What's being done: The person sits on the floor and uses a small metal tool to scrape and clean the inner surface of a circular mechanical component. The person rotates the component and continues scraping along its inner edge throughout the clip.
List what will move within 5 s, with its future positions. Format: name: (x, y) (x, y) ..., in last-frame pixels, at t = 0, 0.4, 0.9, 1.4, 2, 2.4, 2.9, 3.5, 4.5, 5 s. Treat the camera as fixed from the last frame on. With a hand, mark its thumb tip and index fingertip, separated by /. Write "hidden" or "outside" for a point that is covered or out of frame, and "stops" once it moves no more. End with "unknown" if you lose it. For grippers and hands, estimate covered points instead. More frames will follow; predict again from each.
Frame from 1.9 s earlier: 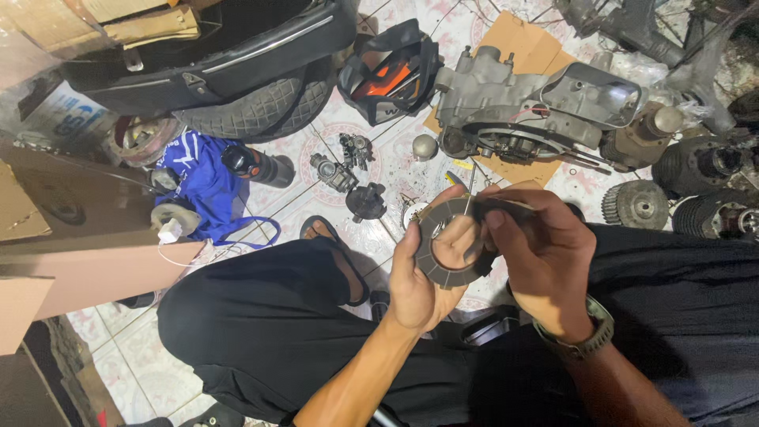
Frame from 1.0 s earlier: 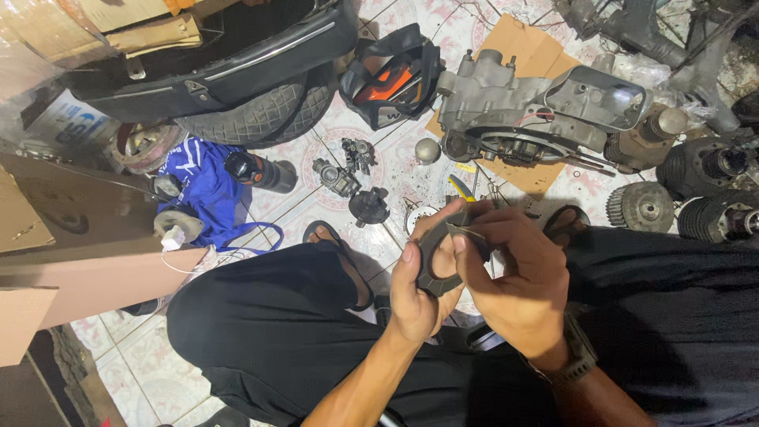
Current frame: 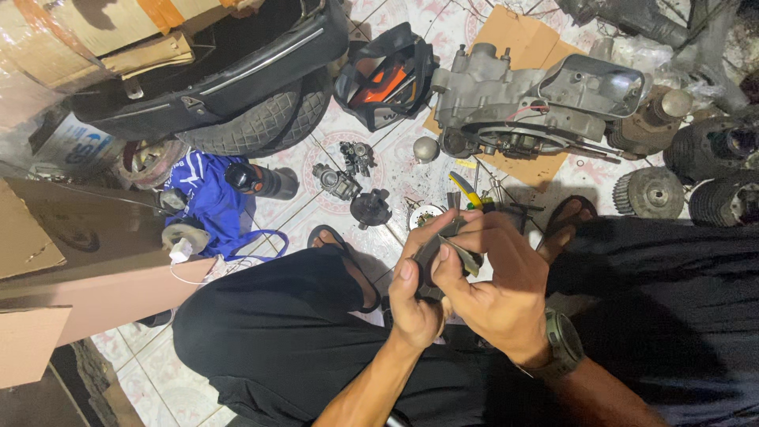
dark ring-shaped clutch plate: (440, 257) (444, 263) (447, 264) stops
small thin scraping tool: (465, 255) (471, 260) (472, 264) (473, 268) (471, 268) (474, 269) stops
left hand: (411, 271)/(453, 220) (416, 277)/(460, 229) (417, 275)/(461, 229) (416, 274)/(461, 232) (417, 278)/(461, 233) stops
right hand: (448, 254)/(457, 250) (451, 263)/(459, 258) (454, 262)/(463, 258) (453, 267)/(466, 263) (451, 268)/(464, 259) (454, 273)/(469, 266) (458, 273)/(470, 264) (458, 271)/(472, 268) (463, 268)/(479, 268) (461, 265)/(477, 265)

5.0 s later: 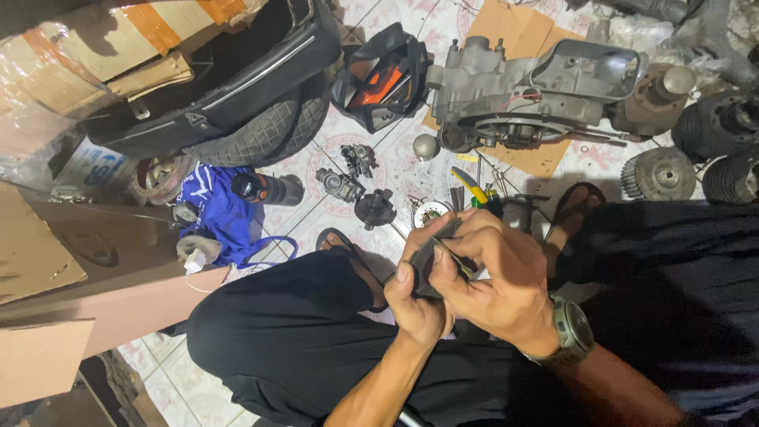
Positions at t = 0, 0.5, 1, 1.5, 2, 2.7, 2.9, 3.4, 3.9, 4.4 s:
dark ring-shaped clutch plate: (434, 260) (437, 258) (437, 257) (437, 256) (436, 254) (440, 254) (439, 257) (441, 255) (440, 244) (444, 246)
small thin scraping tool: (457, 259) (460, 257) (460, 258) (460, 257) (458, 257) (485, 272) (474, 280) (479, 282) (502, 245) (487, 238)
left hand: (407, 271)/(450, 225) (408, 272)/(450, 227) (407, 271)/(448, 226) (410, 268)/(450, 225) (409, 266)/(449, 222) (396, 246)/(446, 212) (397, 250)/(448, 220) (400, 245)/(450, 213) (379, 238)/(444, 197) (395, 245)/(457, 200)
right hand: (439, 255)/(455, 255) (442, 255)/(458, 255) (442, 255)/(457, 255) (443, 255)/(461, 255) (441, 256)/(461, 261) (470, 273)/(472, 284) (458, 289)/(455, 269) (464, 285)/(471, 288) (486, 246)/(497, 243) (476, 239)/(476, 239)

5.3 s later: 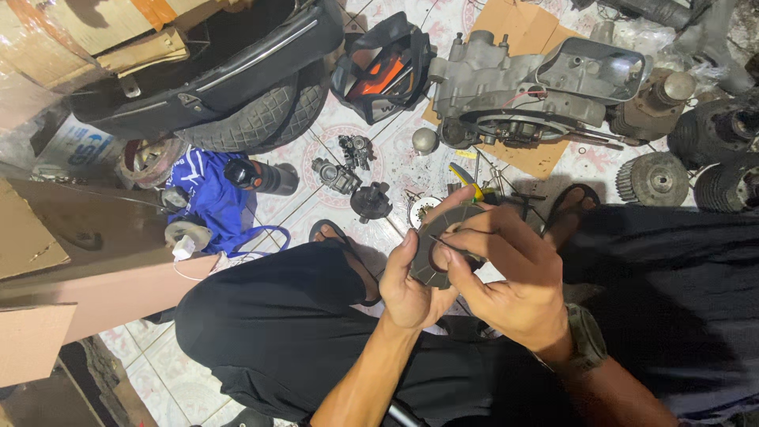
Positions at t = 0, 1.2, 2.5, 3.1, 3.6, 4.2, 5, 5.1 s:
small thin scraping tool: (460, 251) (463, 264) (465, 262) (466, 266) (464, 264) (470, 264) (464, 251) (467, 257)
left hand: (412, 237)/(467, 199) (421, 245)/(479, 211) (426, 247)/(485, 214) (429, 249)/(484, 218) (427, 244)/(483, 212) (435, 248)/(486, 216) (434, 242)/(482, 217) (431, 240)/(481, 215)

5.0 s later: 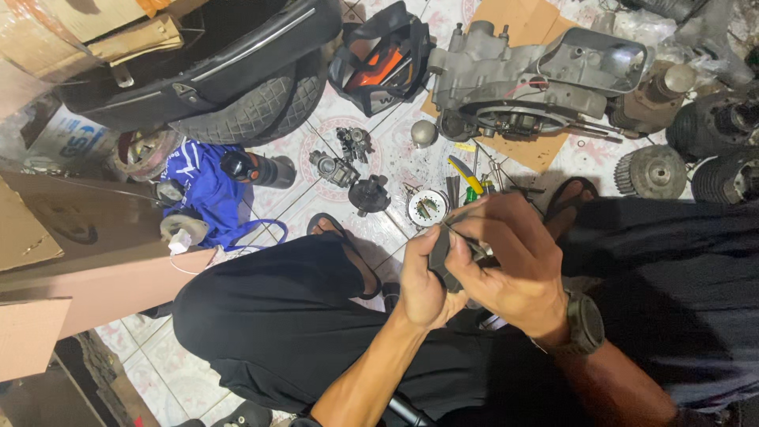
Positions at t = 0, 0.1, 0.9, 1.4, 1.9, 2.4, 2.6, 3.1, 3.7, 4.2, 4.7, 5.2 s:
small thin scraping tool: (471, 242) (473, 249) (479, 246) (538, 221) (530, 247) (534, 226) (533, 229) (516, 237) (495, 243) (500, 242) (494, 247) (500, 242)
left hand: (438, 235)/(486, 209) (435, 233)/(485, 207) (442, 231)/(488, 214) (421, 234)/(493, 212) (414, 226)/(488, 225) (405, 233)/(492, 213) (407, 229)/(491, 213) (407, 224)/(492, 215) (411, 227)/(486, 217) (413, 231)/(479, 215) (415, 233)/(480, 218) (419, 233)/(486, 227)
right hand: (455, 242)/(460, 238) (459, 245)/(464, 241) (462, 239)/(466, 238) (535, 227)/(542, 224) (512, 247)/(529, 246) (522, 235)/(542, 232) (518, 234)/(535, 229) (497, 234)/(506, 231) (489, 230)/(486, 236) (496, 230)/(492, 238) (476, 241)/(481, 239) (478, 240)/(492, 236)

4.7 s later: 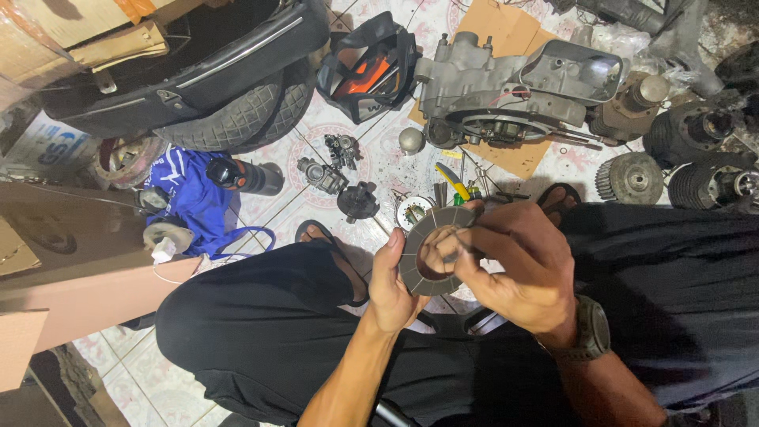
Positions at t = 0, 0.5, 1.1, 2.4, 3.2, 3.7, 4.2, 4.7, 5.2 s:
small thin scraping tool: (477, 250) (481, 246) (456, 256) (462, 257) (468, 257) (467, 259) (473, 260) stops
left hand: (400, 237)/(463, 222) (403, 238)/(470, 231) (406, 238)/(473, 231) (422, 245)/(480, 227) (429, 247)/(483, 228) (426, 248)/(485, 227) (430, 247)/(491, 246) (430, 249)/(488, 230) (429, 251)/(488, 225)
right hand: (459, 245)/(464, 243) (461, 244)/(474, 239) (439, 256)/(444, 255) (447, 252)/(448, 253) (450, 256)/(454, 252) (448, 259)/(451, 252) (453, 259)/(458, 255) (449, 260)/(457, 256) (454, 265)/(457, 260)

